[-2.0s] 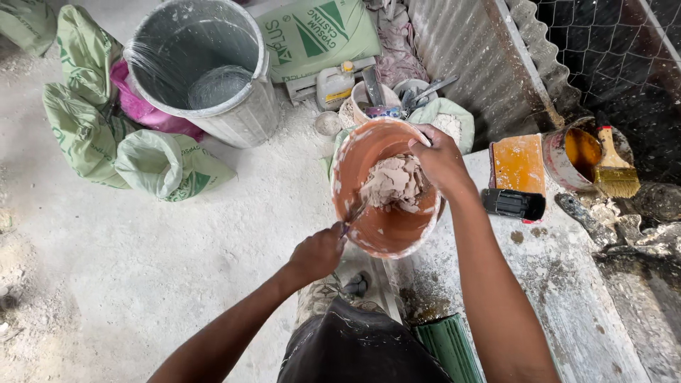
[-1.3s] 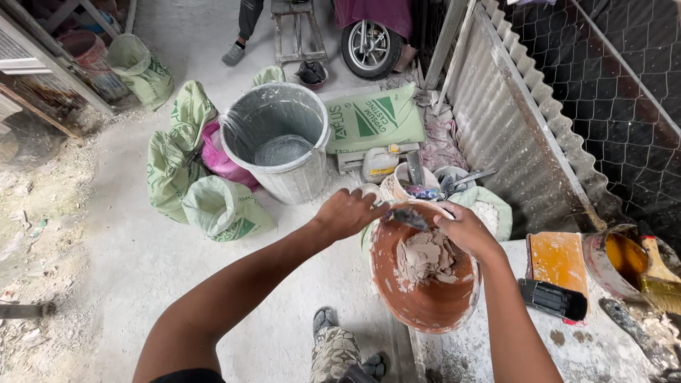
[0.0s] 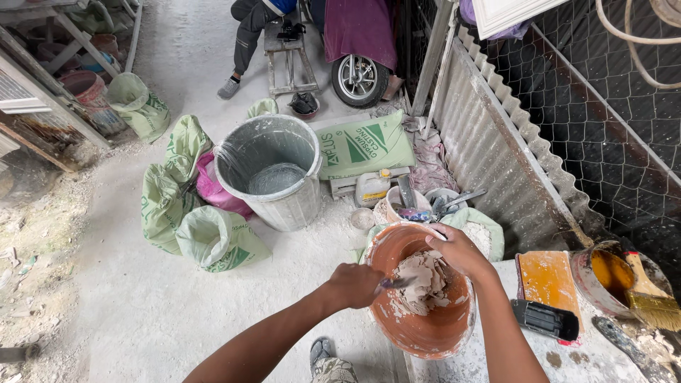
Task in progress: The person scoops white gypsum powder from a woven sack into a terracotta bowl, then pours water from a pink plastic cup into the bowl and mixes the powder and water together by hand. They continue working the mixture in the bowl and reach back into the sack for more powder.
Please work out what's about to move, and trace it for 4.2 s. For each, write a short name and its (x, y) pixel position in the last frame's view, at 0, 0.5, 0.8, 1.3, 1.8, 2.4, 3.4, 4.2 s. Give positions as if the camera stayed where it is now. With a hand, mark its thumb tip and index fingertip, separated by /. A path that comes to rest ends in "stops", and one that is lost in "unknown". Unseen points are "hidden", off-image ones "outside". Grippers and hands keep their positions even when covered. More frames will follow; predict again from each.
purple-handled putty knife: (388, 284) (378, 265) (405, 283) hidden hidden hidden hidden (428, 275)
left hand: (377, 290)/(375, 285) (365, 276)/(366, 269) (391, 288)/(394, 284) (400, 270)/(402, 257) (400, 279)/(402, 275) (410, 285)/(412, 284) (428, 313)/(427, 306) (433, 281)/(433, 285)
right hand: (427, 238)/(428, 229) (428, 239)/(429, 229) (426, 240)/(426, 229) (421, 244)/(420, 235) (417, 244)/(416, 234) (421, 250)/(417, 240) (417, 247)/(413, 236) (431, 253)/(417, 231)

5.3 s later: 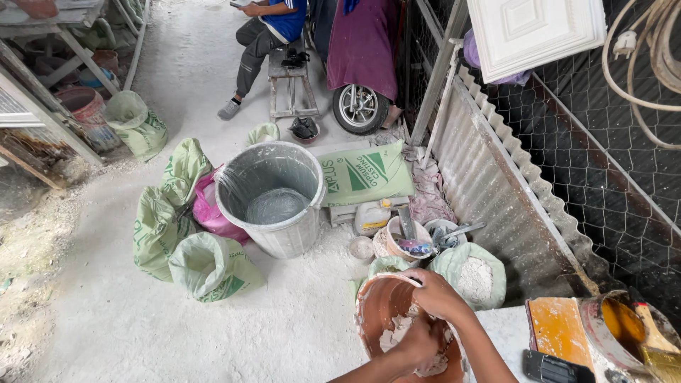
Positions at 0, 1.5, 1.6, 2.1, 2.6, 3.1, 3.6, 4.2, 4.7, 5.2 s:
terracotta-colored bowl: (410, 330) (417, 329) (418, 331) (417, 327) (418, 328) (416, 334) (426, 331) (455, 321) (445, 324) (457, 316)
purple-handled putty knife: hidden hidden hidden hidden hidden hidden (414, 289) (453, 328) (438, 331) (440, 370)
left hand: (442, 330)/(432, 327) (398, 314)/(407, 300) (402, 304)/(410, 289) (405, 316)/(411, 301) (406, 319)/(408, 307) (413, 328)/(423, 311) (397, 308)/(401, 296) (445, 357)/(438, 325) (447, 370)/(445, 343) outside/(436, 367)
right hand: (420, 294)/(404, 275) (414, 281)/(406, 268) (413, 281)/(405, 270) (411, 279)/(404, 268) (415, 275)/(411, 264) (409, 278)/(403, 266) (431, 277)/(425, 268) (498, 307)/(495, 282) (485, 314)/(482, 288) (504, 316)/(511, 297)

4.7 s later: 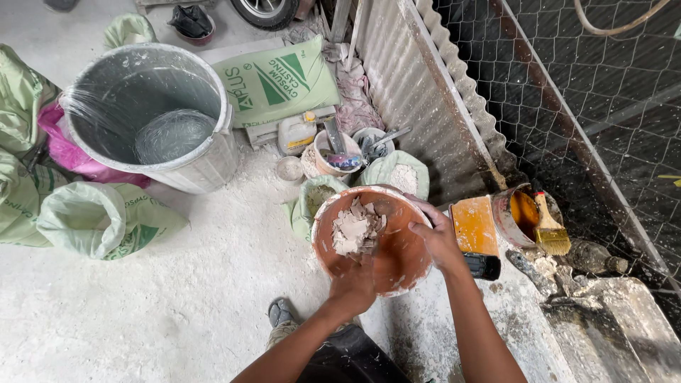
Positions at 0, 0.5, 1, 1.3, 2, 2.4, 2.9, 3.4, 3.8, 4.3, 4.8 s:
terracotta-colored bowl: (373, 240) (384, 230) (416, 238) (455, 284) (438, 362) (434, 323) (317, 233) (338, 189) (358, 170) (368, 168) (383, 171)
purple-handled putty knife: (367, 248) (370, 286) (376, 274) (333, 239) (453, 233) (461, 247) stops
left hand: (377, 281)/(374, 257) (369, 313)/(366, 282) (359, 303)/(361, 274) (337, 265)/(331, 257) (449, 244)/(447, 226) (379, 247)/(387, 245) (261, 204)/(289, 214) (286, 155)/(301, 173) (334, 130)/(333, 134) (396, 189)/(401, 149) (350, 111)/(342, 74)
right hand: (410, 225)/(407, 200) (427, 224)/(434, 204) (466, 244)/(482, 220) (508, 299)/(518, 275) outside/(505, 375) (488, 334)/(478, 313) (393, 231)/(373, 222) (380, 209)/(368, 197) (381, 200)/(370, 187) (392, 195)/(379, 190) (419, 198)/(414, 183)

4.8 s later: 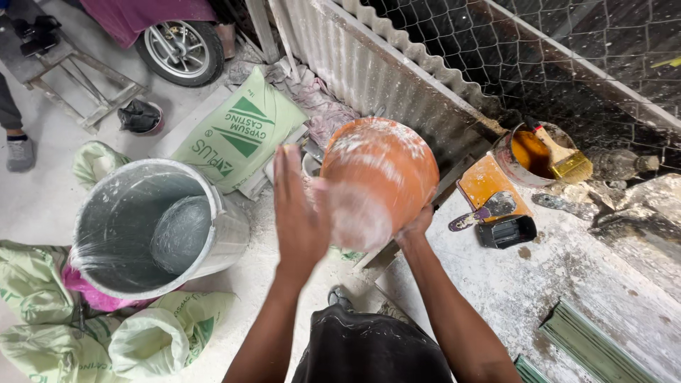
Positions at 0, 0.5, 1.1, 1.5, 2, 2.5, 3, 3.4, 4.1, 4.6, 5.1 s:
terracotta-colored bowl: (377, 182) (400, 230) (471, 287) (448, 291) (453, 289) (451, 289) (468, 292) (473, 294) (467, 291) (476, 296) (460, 281)
wide wooden paintbrush: (563, 156) (563, 156) (563, 156) (543, 161) (535, 147) (526, 136) (522, 152) (460, 283) (441, 298) (452, 302) hidden
left hand: (319, 186)/(293, 150) (328, 192)/(360, 198) (497, 156)/(496, 157) (556, 148)/(532, 151) (533, 149)/(532, 134) (531, 139)/(537, 125) (511, 147)/(521, 141) (466, 297)/(457, 287) (447, 313)/(443, 310) (453, 304)/(448, 294) (430, 279)/(431, 271)
right hand: (422, 191)/(410, 178) (458, 225)/(451, 220) (526, 321)/(518, 301) (498, 323)/(495, 307) (504, 318)/(500, 293) (507, 313)/(495, 299) (507, 347)/(499, 337) (473, 359)/(519, 342) (456, 353)/(505, 349) (484, 360)/(529, 342) (452, 348)/(497, 338)

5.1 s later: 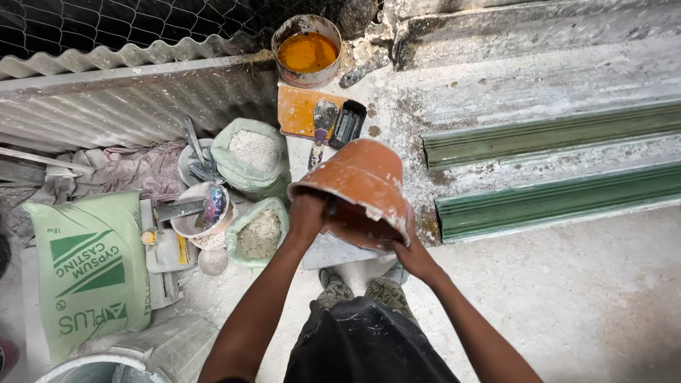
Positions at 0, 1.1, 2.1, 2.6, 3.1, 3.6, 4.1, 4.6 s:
wide wooden paintbrush: hidden (363, 209) (354, 207) (356, 220) (357, 235) (348, 204) (365, 229) (360, 175)
left hand: (338, 213)/(334, 207) (378, 211)/(376, 205) (351, 212)/(346, 197) (351, 215)/(347, 211) (362, 233)/(357, 225) (373, 205)/(371, 203) (383, 229)/(382, 226) (355, 175)/(351, 170)
right hand: (393, 242)/(409, 203) (393, 237)/(409, 193) (402, 224)/(410, 176) (401, 240)/(414, 198) (390, 238)/(410, 200) (385, 243)/(405, 201) (389, 231)/(406, 201) (414, 166)/(401, 147)

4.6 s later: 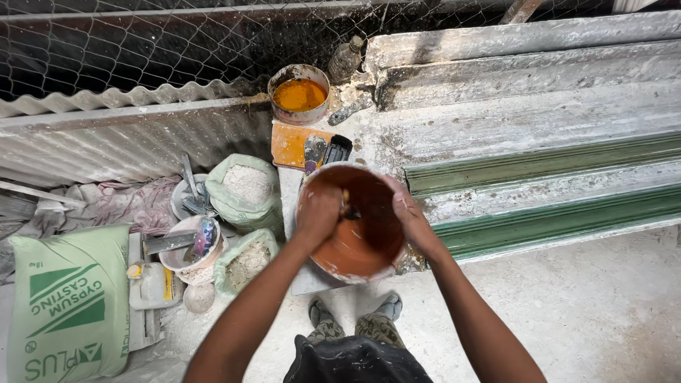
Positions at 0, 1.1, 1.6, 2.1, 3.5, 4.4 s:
terracotta-colored bowl: (350, 222) (343, 232) (338, 226) (337, 220) (342, 229) (370, 228)
wide wooden paintbrush: (347, 205) (354, 241) (354, 221) (329, 209) (375, 241) (297, 103)
left hand: (343, 205)/(339, 200) (371, 221)/(378, 207) (346, 214)/(346, 212) (331, 197)/(352, 190) (354, 226)/(353, 230) (299, 107)/(294, 107)
right hand: (395, 193)/(384, 178) (350, 191)/(337, 183) (342, 177)/(331, 174) (349, 165)/(338, 165) (358, 189)/(350, 184) (412, 213)/(406, 212)

